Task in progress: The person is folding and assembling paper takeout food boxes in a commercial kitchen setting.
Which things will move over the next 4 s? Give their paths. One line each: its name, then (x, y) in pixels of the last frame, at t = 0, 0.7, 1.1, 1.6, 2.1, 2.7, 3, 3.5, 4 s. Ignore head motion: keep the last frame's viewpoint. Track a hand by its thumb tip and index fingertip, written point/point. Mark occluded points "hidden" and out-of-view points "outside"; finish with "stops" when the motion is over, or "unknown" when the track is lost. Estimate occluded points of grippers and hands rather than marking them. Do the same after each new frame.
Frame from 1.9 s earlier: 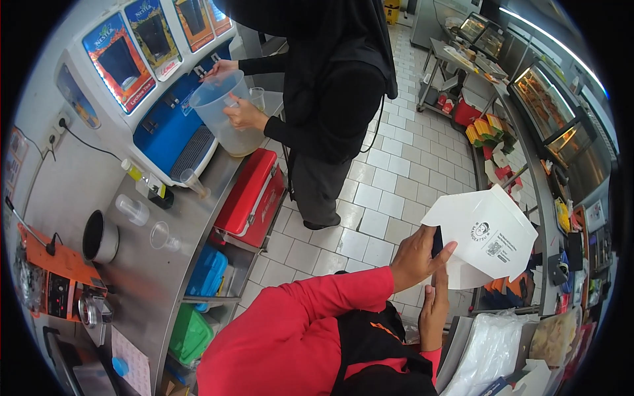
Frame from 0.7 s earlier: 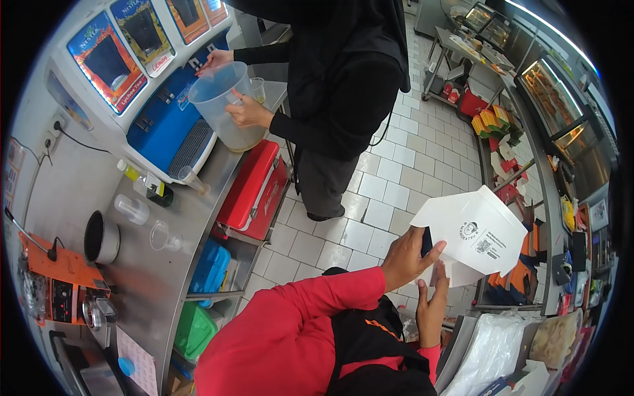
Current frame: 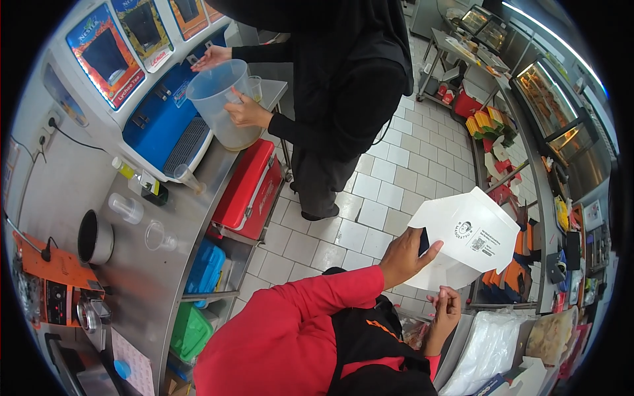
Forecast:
blue and white paper takeout box (first): (458, 246) (383, 227) (261, 268) (251, 321) (253, 277) (268, 294) (259, 269) (267, 266) hidden
left hand: (439, 245)/(424, 229) (361, 239)/(346, 228) (255, 278)/(236, 275) (251, 315)/(232, 319) (256, 279)/(237, 289) (274, 297)/(262, 316) (262, 274)/(249, 289) (274, 272)/(257, 286) unknown
right hand: (441, 291)/(439, 291) (409, 270)/(396, 273) (313, 288)/(309, 282) (288, 245)/(290, 243) (298, 197)/(290, 193) (300, 197)/(295, 192) (303, 193)/(299, 190) (310, 193)/(299, 187) (302, 198)/(291, 192)

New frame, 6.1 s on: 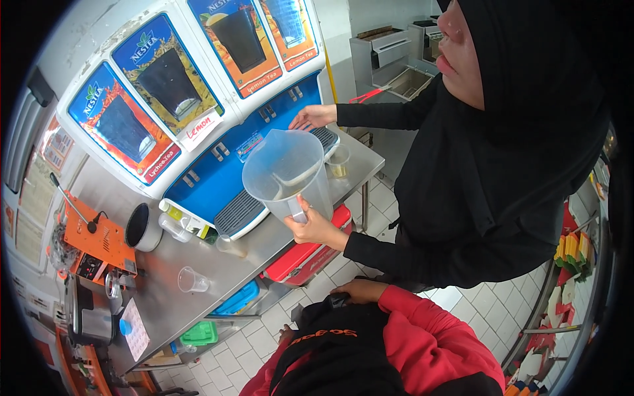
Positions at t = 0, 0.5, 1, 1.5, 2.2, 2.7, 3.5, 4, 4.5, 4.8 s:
blue and white paper takeout box (first): hidden hidden hidden (296, 330) (287, 365) (291, 376) (297, 392) outside outside outside
right hand: (345, 307)/(329, 294) (343, 308)/(330, 293) (340, 308)/(327, 294) (336, 320)/(324, 312) (216, 219)/(222, 190) (203, 243)/(199, 220) (374, 356)/(376, 351) (390, 331)/(390, 327) (349, 336)/(348, 335) outside

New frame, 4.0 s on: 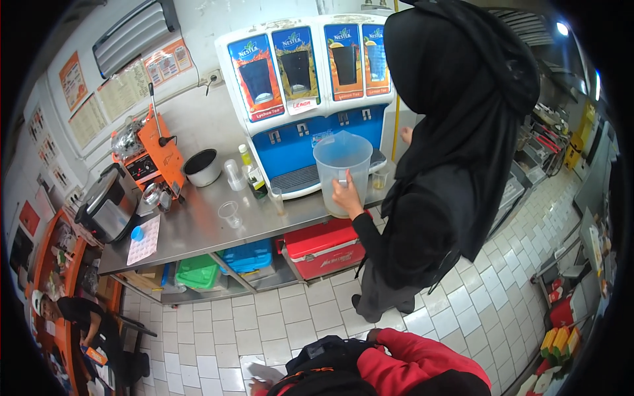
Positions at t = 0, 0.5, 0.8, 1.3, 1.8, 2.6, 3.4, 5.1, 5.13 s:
blue and white paper takeout box (first): (263, 375) (230, 347) (250, 352) outside outside outside outside outside outside
left hand: (252, 370)/(234, 369) (220, 362)/(212, 361) (238, 365)/(227, 365) outside outside outside unknown
right hand: (365, 347)/(366, 345) (334, 314)/(333, 314) (261, 352)/(242, 344) (215, 384)/(202, 382) (191, 385)/(181, 384) (134, 384)/(106, 367) outside outside outside

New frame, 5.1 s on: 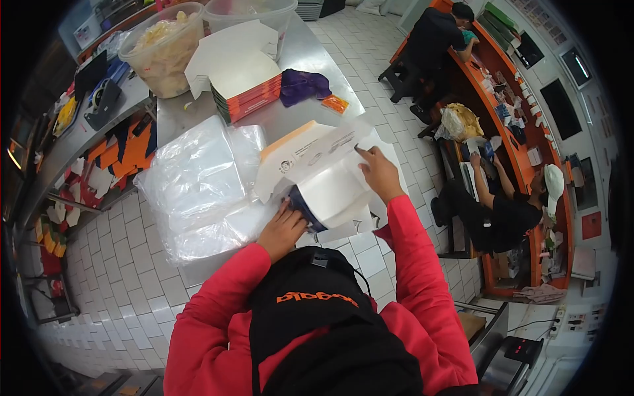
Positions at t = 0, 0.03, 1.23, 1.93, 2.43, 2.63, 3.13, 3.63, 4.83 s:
blue and white paper takeout box (first): (327, 183) (325, 182) (317, 180) (309, 173) (222, 108) (226, 110) (275, 115) stops
blue and white paper takeout box (second): (307, 203) (305, 203) (292, 205) (303, 176) hidden hidden hidden hidden hidden
blue and white paper takeout box (third): (367, 213) (367, 213) (367, 213) (367, 213) (367, 213) (367, 213) (333, 185) (359, 198) (379, 195)
left hand: (304, 232)/(303, 222) (306, 233)/(304, 223) (297, 231)/(293, 212) (274, 214)/(281, 202) (193, 149)/(190, 122) (200, 141)/(195, 119) (227, 157)/(214, 137) (318, 231)/(312, 225) (373, 232)/(368, 219)
right hand: (360, 168)/(357, 153) (361, 167)/(357, 151) (302, 225)/(310, 220) (350, 158)/(354, 167) (280, 157)/(279, 151) (314, 215)/(312, 201) (345, 223)/(340, 220) (361, 205)/(361, 206) (401, 218)/(403, 213)

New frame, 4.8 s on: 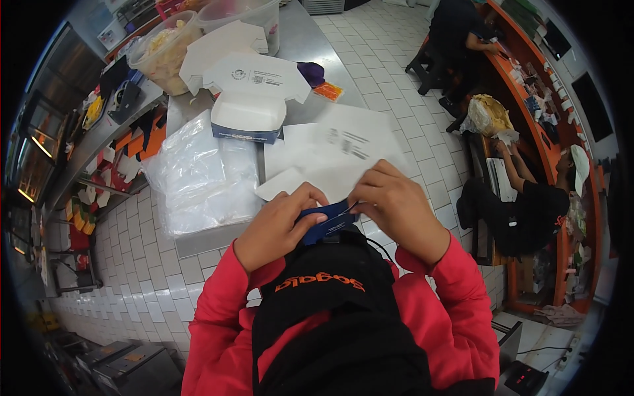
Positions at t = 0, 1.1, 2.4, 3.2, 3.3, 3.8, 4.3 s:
blue and white paper takeout box (third): (327, 178) (292, 229) (239, 322) (211, 326) (200, 345) (198, 388) (215, 359)
left hand: (322, 218)/(317, 204) (283, 214)/(263, 169) (302, 225)/(319, 224) (302, 252)/(295, 233) (299, 255)/(295, 236) (241, 249)/(251, 243) (213, 270)/(213, 263)
right hand: (359, 207)/(360, 200) (363, 215)/(368, 165) (324, 244)/(337, 229) (316, 242)/(339, 231) (311, 243)/(335, 231) (293, 313)/(285, 296) (245, 237)/(222, 255)

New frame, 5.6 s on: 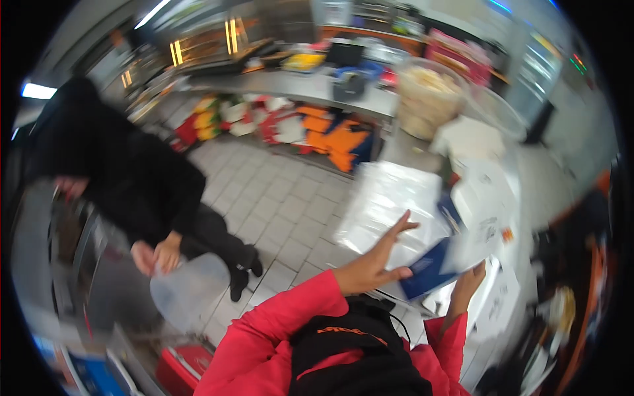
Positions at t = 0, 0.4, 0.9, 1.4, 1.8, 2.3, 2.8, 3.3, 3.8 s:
blue and white paper takeout box (first): (475, 203) (475, 203) (437, 203) (378, 251) hidden hidden hidden hidden hidden
blue and white paper takeout box (third): (448, 259) (494, 328) (487, 277) (396, 203) (400, 213) (403, 211) (398, 214) stops
left hand: (411, 263)/(410, 216) (440, 215)/(462, 207) (400, 244)/(408, 241) (365, 262)/(373, 258) (382, 272)/(380, 258) (368, 266)/(372, 254) (362, 259)/(364, 241) (366, 253)/(372, 240) (366, 237)/(370, 227)
right hand: (478, 257)/(478, 246) (471, 325)/(470, 314) (476, 262)/(484, 253) (435, 205)/(429, 187) (405, 233)/(416, 219) (380, 260)/(384, 248) (372, 257)/(378, 247) (430, 200)/(432, 203) (433, 218)/(433, 223)

